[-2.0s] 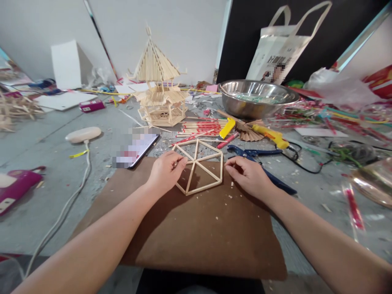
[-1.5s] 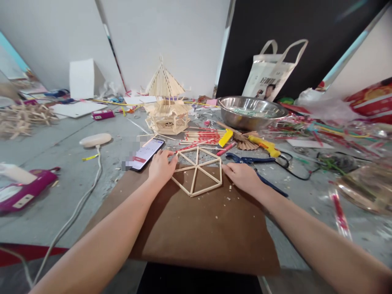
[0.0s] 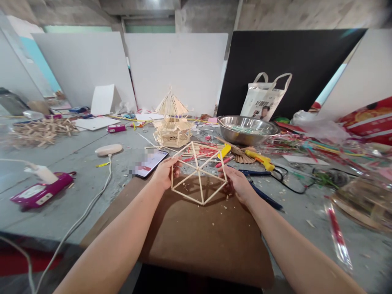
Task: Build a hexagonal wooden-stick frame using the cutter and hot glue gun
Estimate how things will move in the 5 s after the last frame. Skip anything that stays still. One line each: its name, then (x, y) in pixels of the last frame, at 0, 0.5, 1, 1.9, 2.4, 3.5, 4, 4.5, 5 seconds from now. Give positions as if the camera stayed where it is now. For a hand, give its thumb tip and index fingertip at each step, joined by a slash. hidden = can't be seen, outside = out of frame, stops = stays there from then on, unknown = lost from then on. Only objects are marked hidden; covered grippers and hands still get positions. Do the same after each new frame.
hexagonal wooden-stick frame: (198, 170) (200, 171) (205, 167) (198, 166) (198, 161) (201, 159) (207, 154) (195, 164) (210, 160)
left hand: (179, 158)/(181, 159) (182, 160)/(185, 161) (177, 155)/(187, 158) (189, 161)/(192, 166) (193, 166)/(191, 162) (167, 150)/(169, 155) (174, 154)/(173, 155) (180, 154)/(180, 163) (174, 155)/(172, 161)
right hand: (222, 168)/(220, 172) (216, 175)/(218, 176) (227, 165)/(222, 165) (217, 173)/(218, 179) (219, 169)/(217, 179) (221, 167)/(219, 177) (226, 165)/(222, 173) (216, 177)/(215, 179) (228, 167)/(226, 166)

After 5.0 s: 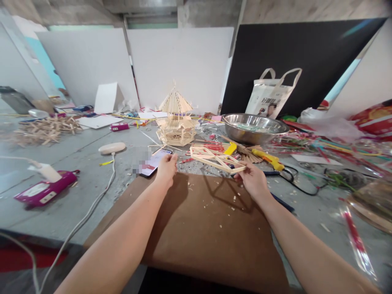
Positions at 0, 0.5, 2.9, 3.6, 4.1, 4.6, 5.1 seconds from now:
hexagonal wooden-stick frame: (216, 159) (202, 172) (202, 197) stops
yellow hot glue gun: (268, 158) (268, 158) (270, 142) (238, 171) (226, 185) stops
left hand: (178, 154)/(177, 160) (185, 160)/(184, 160) (190, 172)/(184, 177) stops
right hand: (235, 167)/(233, 165) (227, 176)/(222, 168) (269, 144)/(268, 150) (231, 179)/(231, 178) (227, 193)/(228, 194) (226, 195)/(224, 194) (226, 195)/(223, 193)

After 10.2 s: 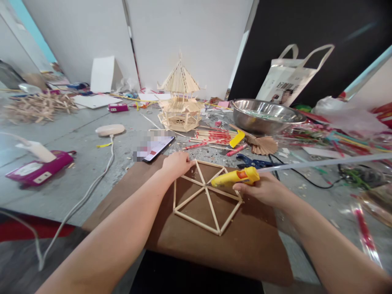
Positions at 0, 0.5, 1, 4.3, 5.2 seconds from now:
yellow hot glue gun: (237, 177) (236, 176) (238, 176) hidden (277, 148)

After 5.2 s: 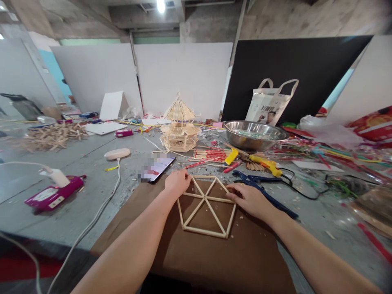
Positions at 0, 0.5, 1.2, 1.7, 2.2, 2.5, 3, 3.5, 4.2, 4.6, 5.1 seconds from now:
hexagonal wooden-stick frame: (205, 198) (203, 198) (198, 199) (197, 198) (197, 198) (197, 198) (211, 202) (213, 202) (214, 190) stops
short wooden stick: hidden hidden hidden hidden hidden hidden (226, 187) (225, 189) (220, 202) (217, 208) (216, 211)
left hand: (190, 176)/(187, 178) (191, 172)/(189, 166) (182, 166)/(182, 168) (181, 167)/(180, 169) (179, 180)/(184, 175) (181, 180)/(186, 174) (195, 184)/(196, 171) (190, 238)/(207, 187) (192, 204)/(200, 178) (197, 210)/(207, 197) (202, 220)/(209, 210)
right hand: (228, 193)/(225, 189) (235, 198)/(223, 199) (229, 204)/(221, 204) (227, 173)/(225, 174) unknown

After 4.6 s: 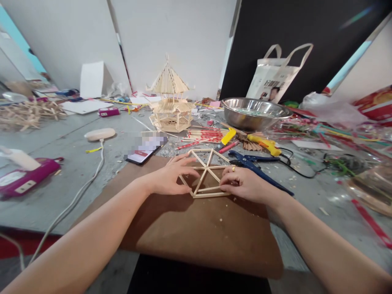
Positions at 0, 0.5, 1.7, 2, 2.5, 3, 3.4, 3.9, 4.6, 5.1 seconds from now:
left hand: (189, 190)/(199, 178) (193, 200)/(201, 191) (203, 197)/(201, 194) (202, 196)/(199, 193) (202, 196)/(199, 193) (202, 184)/(200, 188) (201, 184)/(200, 189) (194, 202)/(201, 194) (195, 199)/(198, 194) (194, 197)/(199, 193)
right hand: (222, 186)/(220, 189) (220, 189)/(218, 191) (218, 191)/(217, 194) (227, 183)/(224, 187) (232, 191)/(230, 194) stops

